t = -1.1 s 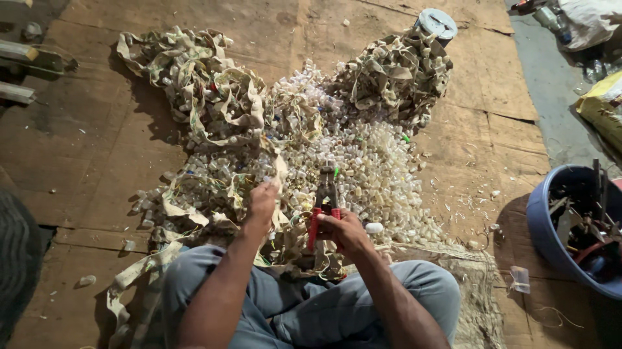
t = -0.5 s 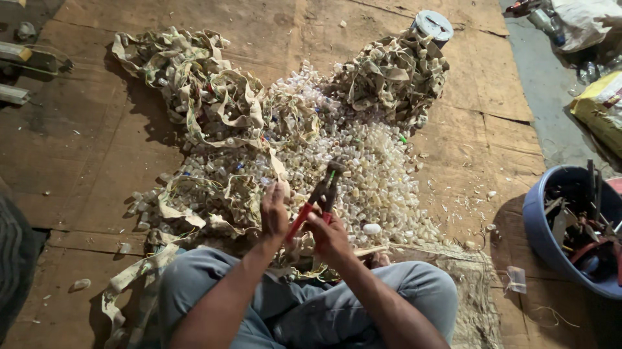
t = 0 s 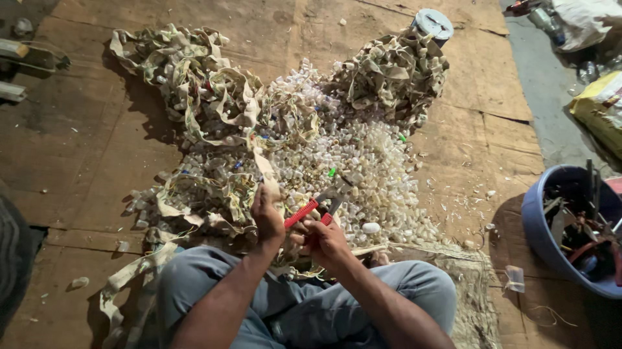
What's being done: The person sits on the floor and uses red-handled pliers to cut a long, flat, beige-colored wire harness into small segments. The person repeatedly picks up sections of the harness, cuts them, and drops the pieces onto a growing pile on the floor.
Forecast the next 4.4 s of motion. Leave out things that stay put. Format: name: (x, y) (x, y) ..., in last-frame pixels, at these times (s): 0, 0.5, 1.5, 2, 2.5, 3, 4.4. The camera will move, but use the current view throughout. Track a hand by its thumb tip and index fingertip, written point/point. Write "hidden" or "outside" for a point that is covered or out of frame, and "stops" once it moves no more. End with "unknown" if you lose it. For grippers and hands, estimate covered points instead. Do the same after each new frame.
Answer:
red-handled pliers: (324, 200) (336, 196) (307, 207) (308, 204) (310, 209) (313, 210) (308, 202)
long flat beige harness strip: (265, 169) (277, 175) (272, 171) (279, 172) (278, 170) (283, 170) (287, 168)
left hand: (265, 186)/(273, 183) (267, 192)/(282, 190) (278, 186)/(282, 195) (282, 192)/(284, 197) (281, 188)/(280, 188) (286, 189)/(284, 193) (284, 174)/(289, 175)
right hand: (305, 224)/(302, 217) (319, 215)/(316, 196) (321, 235)/(318, 203) (323, 236)/(321, 202) (328, 241)/(315, 207) (319, 237)/(313, 213) (304, 228)/(305, 231)

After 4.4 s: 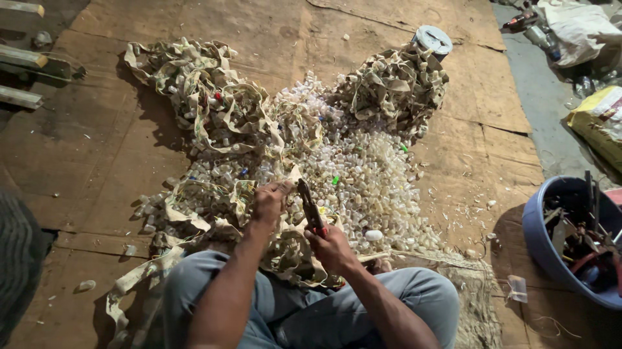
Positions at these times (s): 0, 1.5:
long flat beige harness strip: (292, 175) (271, 176)
left hand: (289, 181)/(293, 182) (282, 184)/(283, 195)

